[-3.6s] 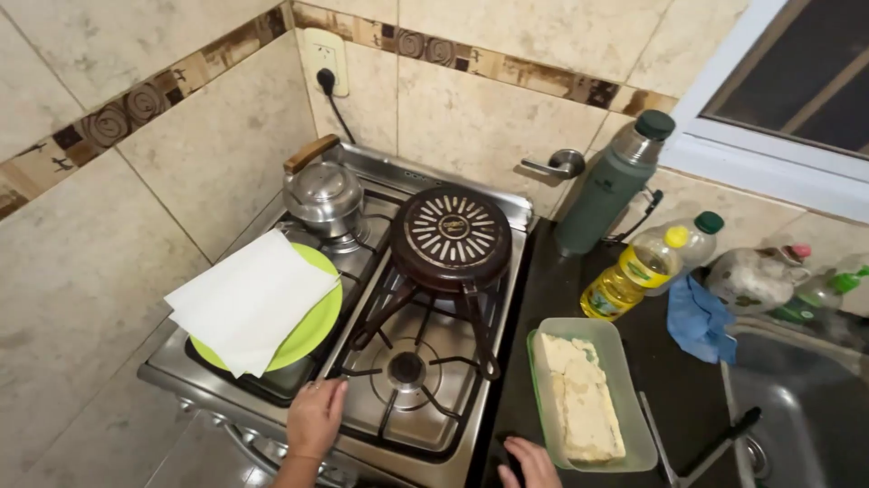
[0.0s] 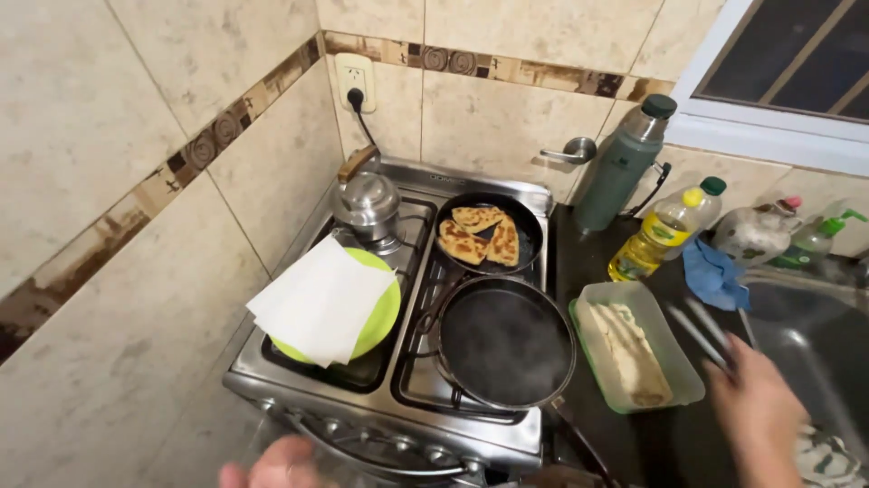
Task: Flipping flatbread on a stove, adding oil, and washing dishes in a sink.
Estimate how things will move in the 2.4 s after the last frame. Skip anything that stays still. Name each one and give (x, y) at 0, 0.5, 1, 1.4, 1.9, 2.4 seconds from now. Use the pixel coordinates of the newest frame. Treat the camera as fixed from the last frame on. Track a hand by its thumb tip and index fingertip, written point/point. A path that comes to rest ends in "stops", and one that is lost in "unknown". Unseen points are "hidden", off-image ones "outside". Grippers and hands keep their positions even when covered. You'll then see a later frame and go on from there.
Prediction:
metal tongs with black tips: (711, 342) (558, 239) (562, 234) (562, 237) (569, 227) (391, 287)
browned flatbread piece: (504, 243) (504, 243) (504, 243) (505, 245) (517, 228) (340, 290)
right hand: (710, 364)/(728, 336) (587, 238)/(578, 234) (602, 225)/(577, 217) (608, 238)/(578, 223) (618, 234)/(594, 222) (441, 293)/(415, 279)

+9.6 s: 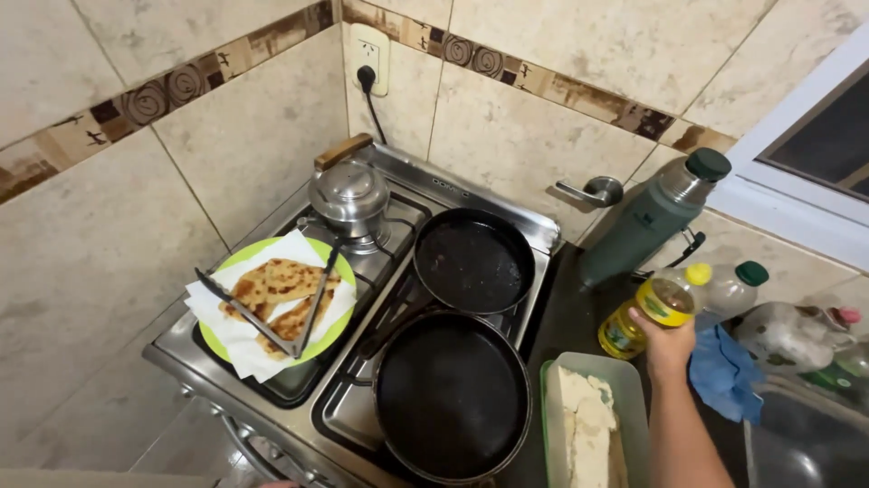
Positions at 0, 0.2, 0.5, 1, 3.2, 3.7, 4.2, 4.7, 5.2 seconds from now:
yellow cooking oil bottle: (652, 310) (635, 290) (552, 303) (518, 295) (559, 266) (571, 248) (633, 292) (637, 303) (637, 303)
right hand: (633, 310)/(667, 300) (611, 298)/(658, 271) (528, 329)/(545, 275) (495, 324)/(523, 284) (546, 283)/(567, 260) (554, 257)/(583, 238) (615, 295)/(650, 291) (653, 360)/(664, 342) (586, 397)/(583, 382)

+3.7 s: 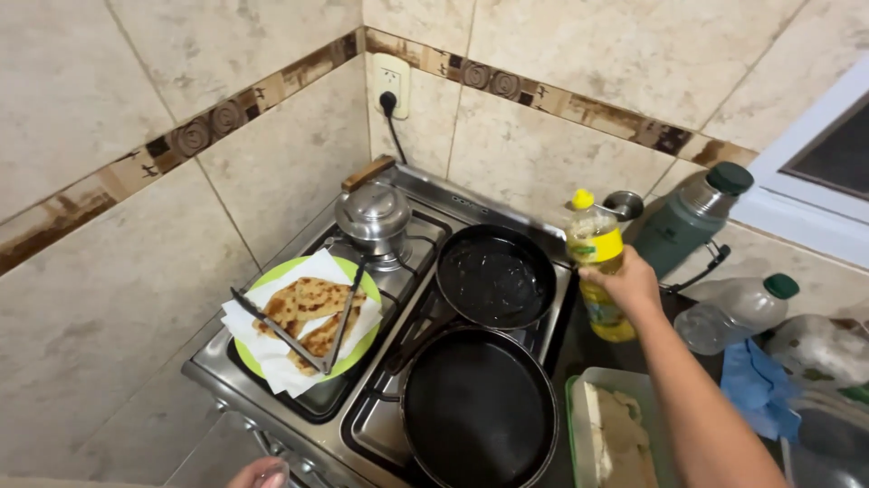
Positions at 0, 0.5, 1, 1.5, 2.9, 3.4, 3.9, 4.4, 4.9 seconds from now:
yellow cooking oil bottle: (600, 266) (664, 309) (669, 319) stops
tapered raw dough piece: (619, 441) (619, 441) (619, 441) (619, 441) (637, 474) (653, 387) (501, 245) (483, 256) (490, 257)
right hand: (583, 274)/(612, 255) (646, 312)/(682, 307) (689, 378)/(700, 359) (620, 416)/(615, 400) (657, 453)/(659, 444) (690, 371)/(681, 354) (519, 239)/(522, 224) (523, 247)/(518, 243) (650, 366)/(655, 368)

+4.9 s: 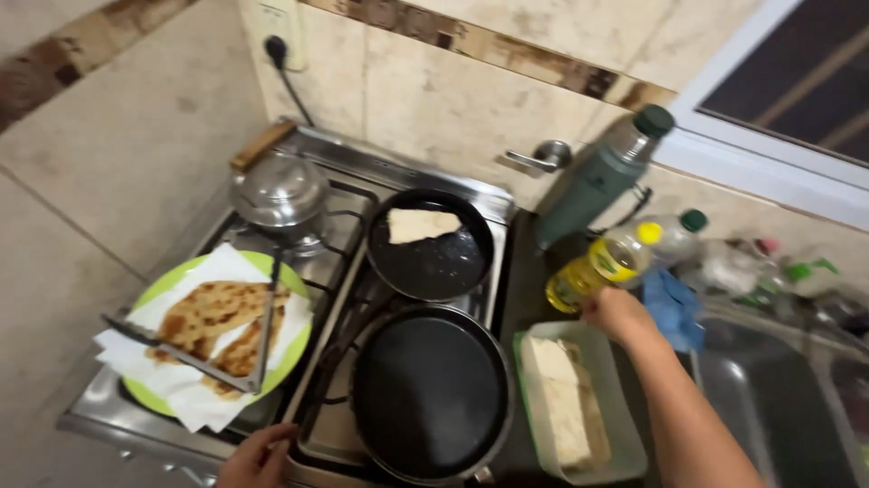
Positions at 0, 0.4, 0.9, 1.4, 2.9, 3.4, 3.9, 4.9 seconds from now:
small raw dough piece: (550, 359) (550, 359) (556, 358) (577, 360) (461, 250) stops
left hand: (284, 444)/(291, 426) (301, 436)/(307, 420) (296, 453)/(305, 439) (298, 448)/(305, 434) unknown
right hand: (587, 313)/(590, 313) (582, 387)/(575, 352) (569, 373)/(586, 365) (594, 362)/(602, 355) (475, 263)/(477, 260) (480, 253)/(485, 254) (573, 403)/(560, 380) (571, 410)/(568, 390)

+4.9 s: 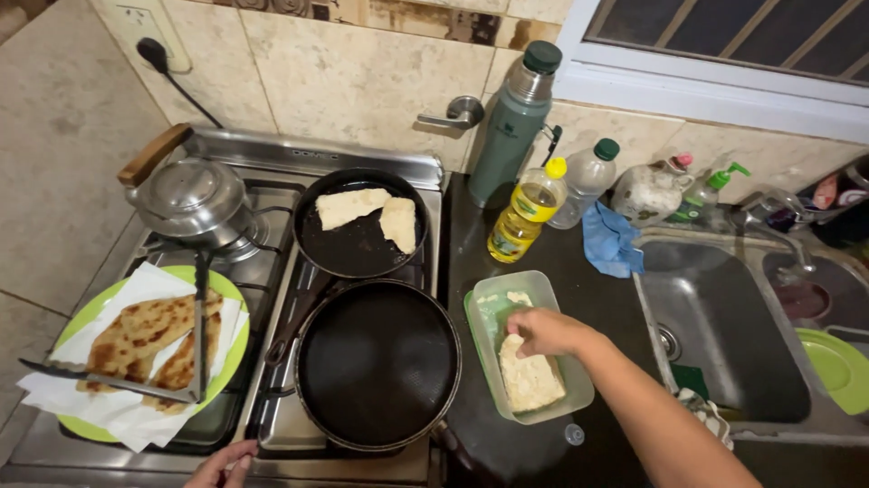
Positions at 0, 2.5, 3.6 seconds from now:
wide raw dough piece: (530, 374) (349, 246) (349, 246)
right hand: (520, 358)/(515, 340) (395, 226)/(385, 211) (509, 439)/(511, 428)

